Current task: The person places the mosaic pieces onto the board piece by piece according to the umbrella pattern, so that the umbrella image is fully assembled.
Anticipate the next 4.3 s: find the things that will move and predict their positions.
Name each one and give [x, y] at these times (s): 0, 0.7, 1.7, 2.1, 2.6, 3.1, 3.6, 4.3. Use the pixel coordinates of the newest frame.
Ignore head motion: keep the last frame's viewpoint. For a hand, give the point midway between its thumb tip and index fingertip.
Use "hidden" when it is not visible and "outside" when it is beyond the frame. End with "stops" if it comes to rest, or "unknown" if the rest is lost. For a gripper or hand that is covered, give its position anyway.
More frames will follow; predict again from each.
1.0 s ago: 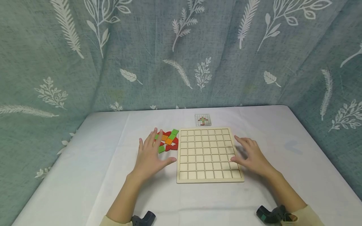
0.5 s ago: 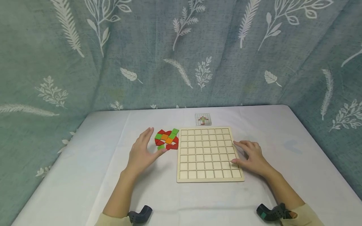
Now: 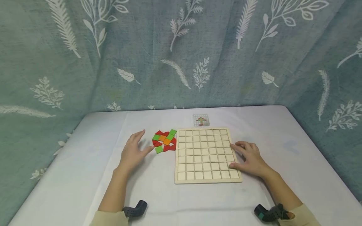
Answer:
red triangle tile: [154, 143] [154, 143] [154, 141] [160, 140] [168, 137] [184, 131] [197, 133] [204, 138]
left hand: [143, 139] [146, 142] [146, 142] [152, 141] [164, 137] [177, 131] [190, 133] [197, 137]

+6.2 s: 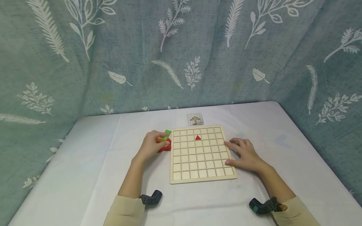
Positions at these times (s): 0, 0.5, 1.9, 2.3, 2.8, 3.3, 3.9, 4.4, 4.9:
red quarter-circle tile: [169, 142] [169, 142] [175, 137] [187, 134] [199, 137] [206, 142] stops
left hand: [162, 139] [161, 141] [168, 137] [181, 134] [192, 137] [199, 142] [198, 142] [189, 138] [176, 136]

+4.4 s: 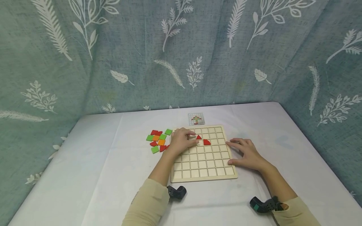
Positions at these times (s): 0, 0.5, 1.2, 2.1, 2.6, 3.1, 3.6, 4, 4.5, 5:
red quarter-circle tile: [159, 133] [159, 133] [159, 133] [159, 132] [159, 132] [159, 132] [166, 135] [174, 138] [184, 140] [191, 142]
left hand: [191, 138] [177, 136] [156, 133] [153, 132] [154, 132] [155, 133] [162, 136] [169, 138] [179, 141] [186, 142]

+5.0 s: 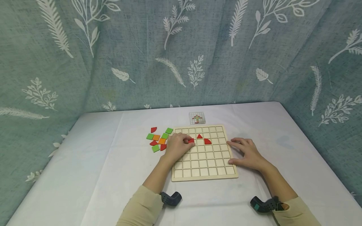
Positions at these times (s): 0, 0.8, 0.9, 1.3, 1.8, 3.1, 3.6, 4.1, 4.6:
red quarter-circle tile: hidden hidden hidden hidden hidden [170, 146] [177, 146] [182, 148] [186, 149]
left hand: [187, 141] [187, 142] [187, 142] [181, 143] [167, 143] [163, 146] [171, 147] [177, 149] [180, 148]

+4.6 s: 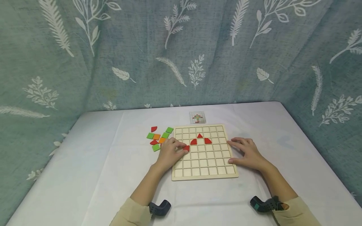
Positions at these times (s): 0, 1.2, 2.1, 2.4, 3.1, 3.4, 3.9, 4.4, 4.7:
red quarter-circle tile: hidden hidden [165, 149] [167, 150] [169, 146] [174, 143] [186, 144] [201, 144] [208, 145]
left hand: [180, 148] [162, 139] [160, 150] [160, 150] [161, 148] [165, 145] [178, 145] [193, 145] [199, 146]

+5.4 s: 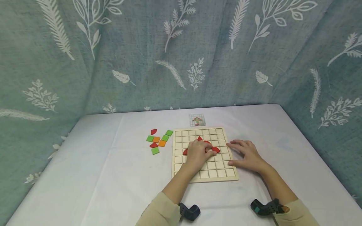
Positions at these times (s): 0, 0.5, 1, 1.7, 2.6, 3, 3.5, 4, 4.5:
left hand: [208, 150] [209, 149] [207, 149] [187, 144] [148, 143] [147, 144] [151, 144] [152, 145] [157, 146]

